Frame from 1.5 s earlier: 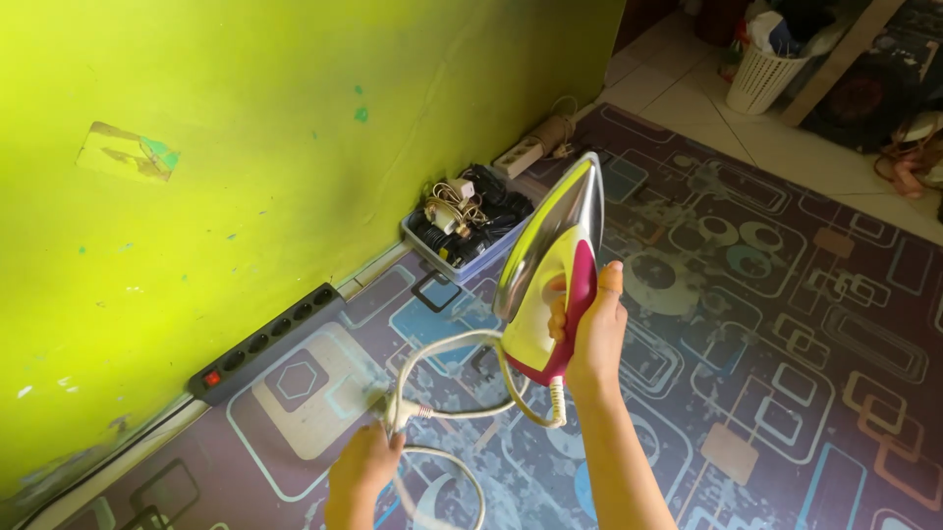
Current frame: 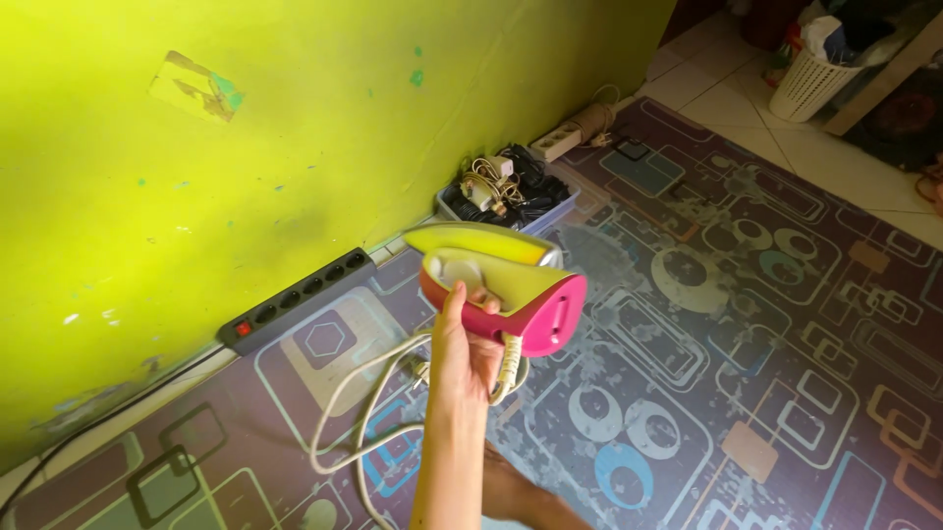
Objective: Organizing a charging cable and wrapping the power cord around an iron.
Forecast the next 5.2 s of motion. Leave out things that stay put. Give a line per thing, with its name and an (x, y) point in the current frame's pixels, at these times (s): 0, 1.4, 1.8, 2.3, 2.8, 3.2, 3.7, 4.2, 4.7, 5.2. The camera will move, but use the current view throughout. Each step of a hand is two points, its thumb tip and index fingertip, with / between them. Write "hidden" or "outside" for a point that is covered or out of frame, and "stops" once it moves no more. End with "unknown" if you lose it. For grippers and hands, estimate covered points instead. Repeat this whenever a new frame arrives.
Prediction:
pink and white iron: (498, 284) (455, 293) (409, 266) (413, 308) (458, 318) (453, 325) (452, 280) (421, 271) (436, 309) (420, 343)
white iron power cord: (368, 397) (549, 442) (469, 473) (481, 365) (472, 379) (503, 407) (530, 393) (482, 352) (500, 359) (458, 345)
left hand: (457, 285)/(468, 282) (435, 310)/(435, 302) (436, 308)/(417, 292) (407, 301)/(426, 294) (399, 299)/(440, 305) (386, 290)/(419, 304) (439, 298)/(436, 309) (447, 297)/(444, 292) (468, 302)/(448, 283) (375, 318)/(397, 320)
right hand: (454, 437)/(452, 388) (542, 332)/(529, 358) (497, 338)/(471, 359) (464, 406)/(465, 403) (488, 402)/(485, 398) (516, 379)/(514, 376) (540, 333)/(519, 336) (481, 357)/(480, 341) (513, 343)/(529, 341) (472, 392)/(480, 383)

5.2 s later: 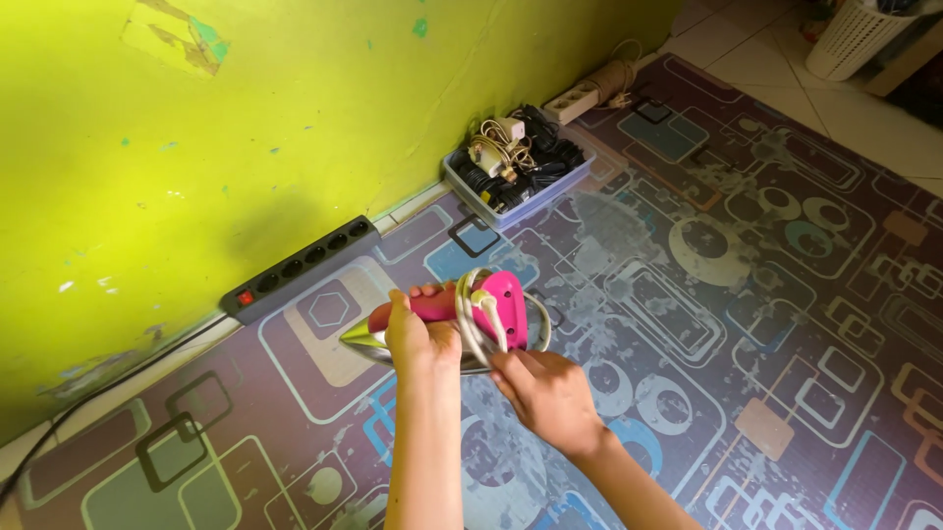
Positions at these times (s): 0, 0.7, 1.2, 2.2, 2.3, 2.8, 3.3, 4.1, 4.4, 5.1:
pink and white iron: (439, 319) (448, 307) (465, 275) (410, 233) (414, 241) (424, 282) (390, 328) (435, 316) (421, 286) (412, 329)
white iron power cord: (479, 324) (471, 327) (498, 359) (474, 346) (485, 343) (513, 336) (465, 341) (476, 351) (468, 362) (475, 359)
left hand: (391, 293)/(415, 297) (394, 278)/(391, 269) (455, 284)/(454, 290) (446, 272)/(427, 255) (456, 271)/(438, 245) (487, 297)/(457, 284) (399, 292)/(397, 299) (412, 293)/(417, 298) (433, 297)/(423, 306) (421, 292)/(424, 313)
right hand: (494, 373)/(503, 364) (515, 366)/(515, 355) (511, 354)/(532, 378) (513, 296)/(481, 311) (516, 294)/(484, 312) (536, 330)/(524, 336) (465, 392)/(467, 395) (511, 371)/(518, 363) (507, 332)/(533, 351) (501, 336)/(497, 343)

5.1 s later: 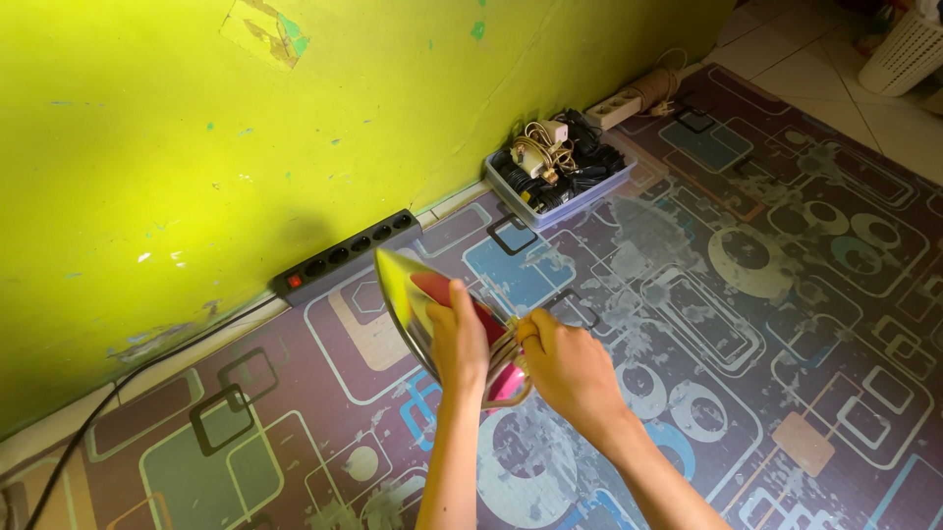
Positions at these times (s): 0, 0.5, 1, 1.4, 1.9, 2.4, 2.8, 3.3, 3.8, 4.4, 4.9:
pink and white iron: (442, 319) (453, 317) (420, 341) (440, 330) (487, 298) (481, 264) (474, 266) (485, 287) (479, 294) (489, 278) (486, 271)
white iron power cord: (504, 350) (517, 358) (464, 331) (454, 334) (493, 372) (505, 359) (504, 357) (496, 365) (493, 365) (495, 357) (496, 355)
left hand: (453, 284)/(455, 306) (505, 307)/(487, 299) (408, 298)/(415, 302) (405, 293)/(411, 298) (477, 293)/(465, 303) (500, 288)/(473, 299) (493, 287)/(466, 298) (483, 291)/(478, 307) (447, 278)/(469, 287) (452, 266)/(472, 279) (466, 272)/(471, 285)
right hand: (531, 329)/(526, 336) (541, 321)/(558, 334) (497, 407)/(500, 394) (523, 391)/(520, 381) (534, 366)/(539, 360) (534, 363)/(544, 364) (558, 341)/(532, 346) (509, 354)/(496, 333) (538, 308)/(534, 302) (531, 329)/(539, 326) (528, 327)/(540, 318)

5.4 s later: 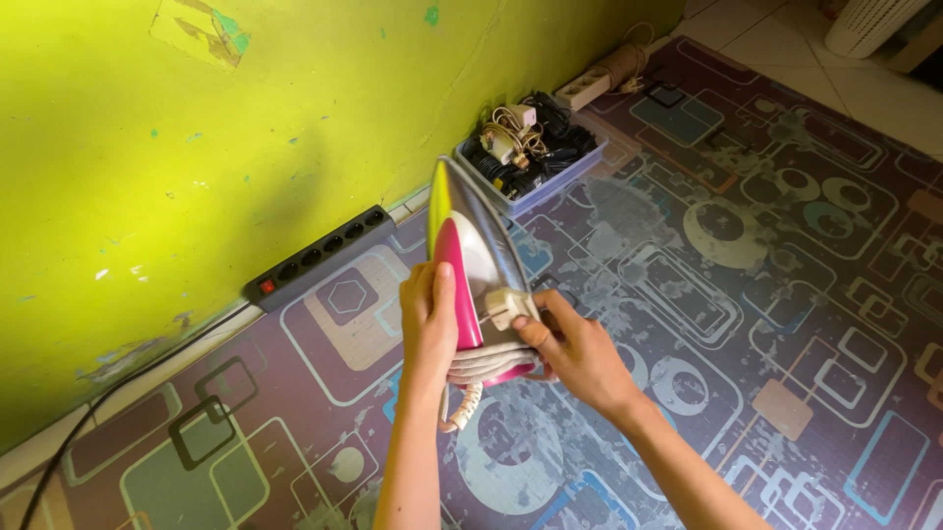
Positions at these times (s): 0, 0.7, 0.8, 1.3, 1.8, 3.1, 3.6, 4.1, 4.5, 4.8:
pink and white iron: (476, 272) (486, 287) (483, 286) (489, 276) (478, 275) (582, 131) (456, 173) (441, 178) (438, 176) (441, 170)
white iron power cord: (489, 358) (496, 364) (492, 366) (477, 369) (472, 370) (566, 194) (445, 205) (420, 208) (416, 207) (418, 200)
left hand: (443, 265)/(456, 270) (424, 267)/(464, 265) (416, 269)/(469, 267) (372, 267)/(473, 273) (391, 263)/(469, 274) (642, 178)/(621, 173) (506, 207)/(493, 191) (476, 205)/(460, 189) (473, 205)/(458, 195) (472, 204)/(454, 195)
right hand: (515, 327)/(523, 313) (526, 295)/(519, 254) (520, 297)/(511, 264) (486, 361)/(472, 322) (494, 396)/(459, 326) (627, 224)/(629, 205) (511, 225)/(507, 206) (482, 225)/(482, 212) (479, 219)/(477, 209) (473, 225)/(483, 199)

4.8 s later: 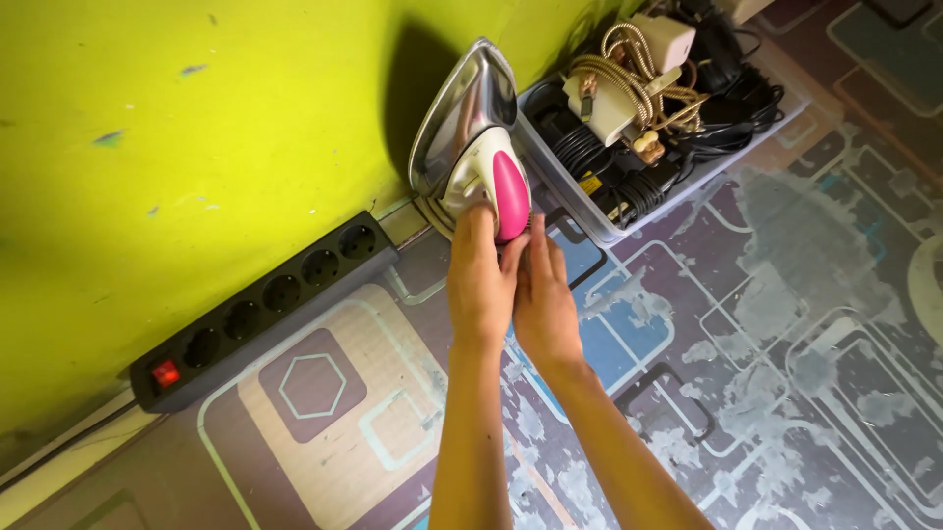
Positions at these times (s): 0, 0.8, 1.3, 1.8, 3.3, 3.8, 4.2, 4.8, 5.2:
pink and white iron: (474, 155) (536, 172) (536, 172) (536, 172) hidden hidden hidden hidden hidden
white iron power cord: (433, 216) (496, 243) (496, 243) (496, 243) hidden hidden hidden hidden hidden
black power strip: (262, 309) (300, 305) (261, 305) (319, 267) stops
left hand: (526, 231)/(497, 213) (191, 419)/(181, 382) (143, 457)/(104, 424) outside outside outside outside outside outside
right hand: (522, 261)/(542, 215) (342, 338)/(314, 305) (272, 335)/(267, 328) (291, 429)/(277, 396) outside outside outside outside outside

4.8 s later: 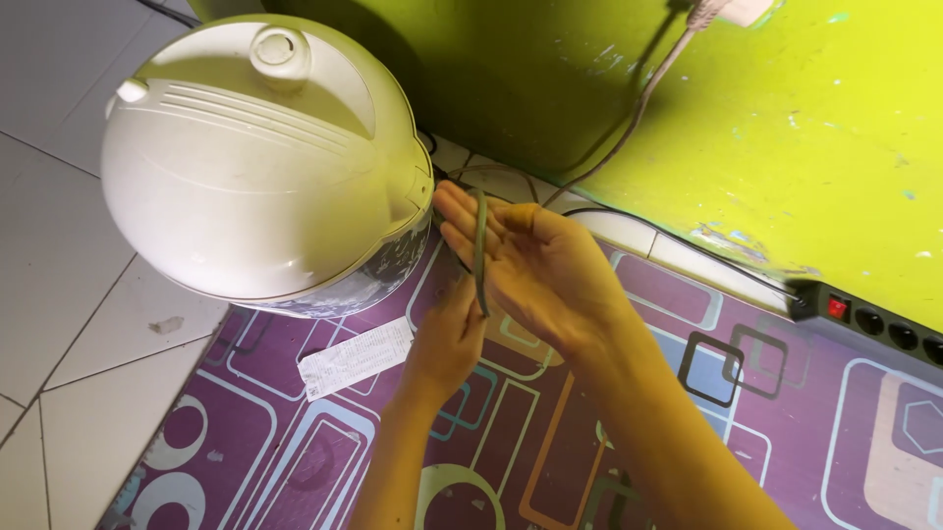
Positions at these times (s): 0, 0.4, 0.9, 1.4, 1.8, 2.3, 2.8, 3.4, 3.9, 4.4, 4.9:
grey rice cooker cord: (480, 250) (507, 172) (650, 139) (490, 179) (470, 216) (474, 227) (534, 243) (514, 221) (516, 261) (518, 270) (663, 132)
left hand: (479, 305)/(477, 262) (500, 252)/(526, 265) (525, 311)/(518, 283) (452, 280)/(458, 285) (420, 284)/(429, 283) (445, 294)/(454, 292) (473, 298)/(446, 246) (462, 257)/(454, 250) (518, 334)/(505, 342) (513, 321)/(500, 329) (547, 379)/(540, 358)
right hand: (512, 210)/(471, 194) (459, 328)/(459, 298) (664, 211)/(615, 187) (453, 346)/(462, 300) (461, 305)/(459, 278) (479, 246)/(488, 245) (477, 238)/(485, 229) (488, 241)/(483, 227) (514, 208)/(516, 203) (559, 221)/(493, 239) (671, 190)/(658, 179)

